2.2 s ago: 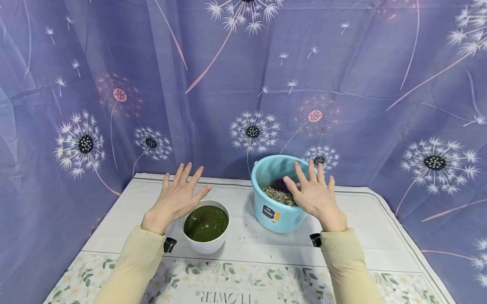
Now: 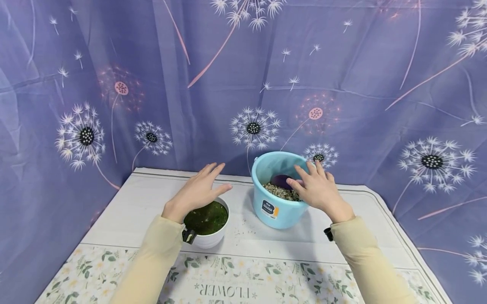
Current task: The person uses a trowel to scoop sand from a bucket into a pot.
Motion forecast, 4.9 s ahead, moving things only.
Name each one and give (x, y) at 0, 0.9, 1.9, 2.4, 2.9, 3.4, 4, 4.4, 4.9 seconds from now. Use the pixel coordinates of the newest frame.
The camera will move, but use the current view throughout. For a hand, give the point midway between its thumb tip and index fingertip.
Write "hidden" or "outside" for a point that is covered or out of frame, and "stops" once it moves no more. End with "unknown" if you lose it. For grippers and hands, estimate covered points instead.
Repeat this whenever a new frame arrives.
purple trowel with pink handle: (283, 182) (283, 182) (289, 183) (290, 181) (296, 178) (299, 178) (296, 181) (287, 188) (286, 192)
left hand: (230, 174) (252, 178) (259, 174) stops
right hand: (294, 173) (305, 184) (303, 183) (306, 179) (316, 169) (315, 169) (312, 175) (303, 186) (303, 190)

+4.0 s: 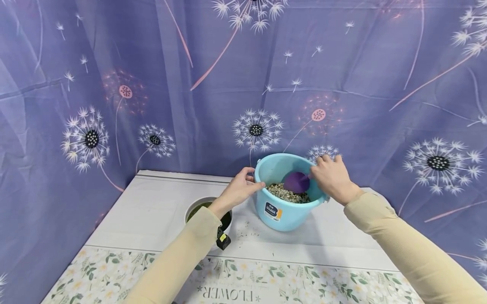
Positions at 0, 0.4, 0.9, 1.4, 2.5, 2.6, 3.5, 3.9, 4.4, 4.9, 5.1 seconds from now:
purple trowel with pink handle: (299, 182) (290, 190) (289, 194) (293, 185) (290, 169) (287, 169) (240, 188) (229, 198) (225, 208) (222, 212) (219, 210)
left hand: (262, 176) (262, 176) (262, 176) (262, 176) (237, 178) (229, 180) (198, 214) stops
right hand: (315, 176) (306, 187) (306, 192) (317, 185) (316, 171) (313, 172) (267, 191) (255, 199) (250, 209) stops

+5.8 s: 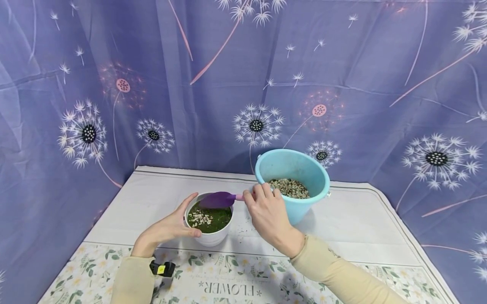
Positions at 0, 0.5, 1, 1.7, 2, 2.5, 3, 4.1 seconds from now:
purple trowel with pink handle: (222, 199) (226, 195) (264, 168) (294, 161) (299, 165) (297, 170) (298, 172) (291, 190)
right hand: (255, 196) (258, 192) (296, 172) (324, 168) (326, 172) (320, 174) (315, 170) (307, 188)

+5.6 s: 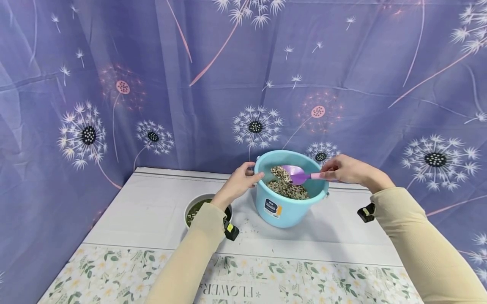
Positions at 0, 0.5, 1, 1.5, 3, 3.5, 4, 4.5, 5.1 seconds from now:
purple trowel with pink handle: (298, 176) (297, 171) (285, 171) (256, 178) (220, 202) (220, 196) (222, 193) (246, 172) (288, 161)
left hand: (262, 168) (256, 166) (220, 176) (199, 203) (200, 213) (200, 213) (200, 213) (203, 206) (230, 176)
right hand: (321, 178) (322, 173) (311, 174) (284, 180) (243, 199) (246, 190) (254, 188) (279, 175) (320, 168)

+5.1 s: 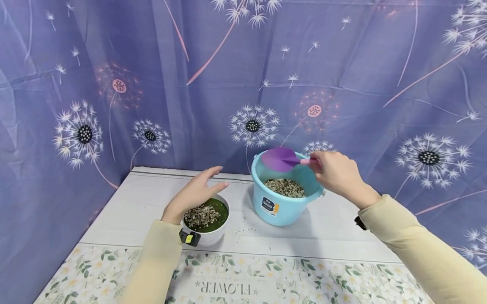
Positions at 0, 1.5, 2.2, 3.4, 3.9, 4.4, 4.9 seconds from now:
purple trowel with pink handle: (285, 160) (289, 173) (286, 178) (290, 173) (295, 168) (293, 168) (295, 165)
left hand: (228, 175) (258, 166) (258, 167) (258, 166) (258, 166) (258, 166) (242, 166)
right hand: (316, 167) (306, 169) (300, 175) (310, 172) (314, 169) stops

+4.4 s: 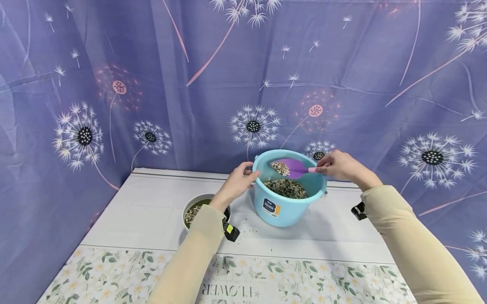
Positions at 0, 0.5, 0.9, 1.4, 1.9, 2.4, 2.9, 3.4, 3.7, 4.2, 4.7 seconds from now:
purple trowel with pink handle: (294, 169) (296, 165) (283, 166) (244, 183) (226, 201) (223, 208) (221, 208) (218, 201) (219, 199) (231, 187) (253, 172)
left hand: (259, 167) (243, 167) (208, 188) (197, 209) (199, 213) (200, 213) (200, 213) (200, 213) (200, 213) (200, 212) (206, 198)
right hand: (315, 170) (317, 168) (308, 170) (269, 187) (247, 203) (246, 212) (244, 212) (245, 204) (247, 201) (255, 196) (278, 184)

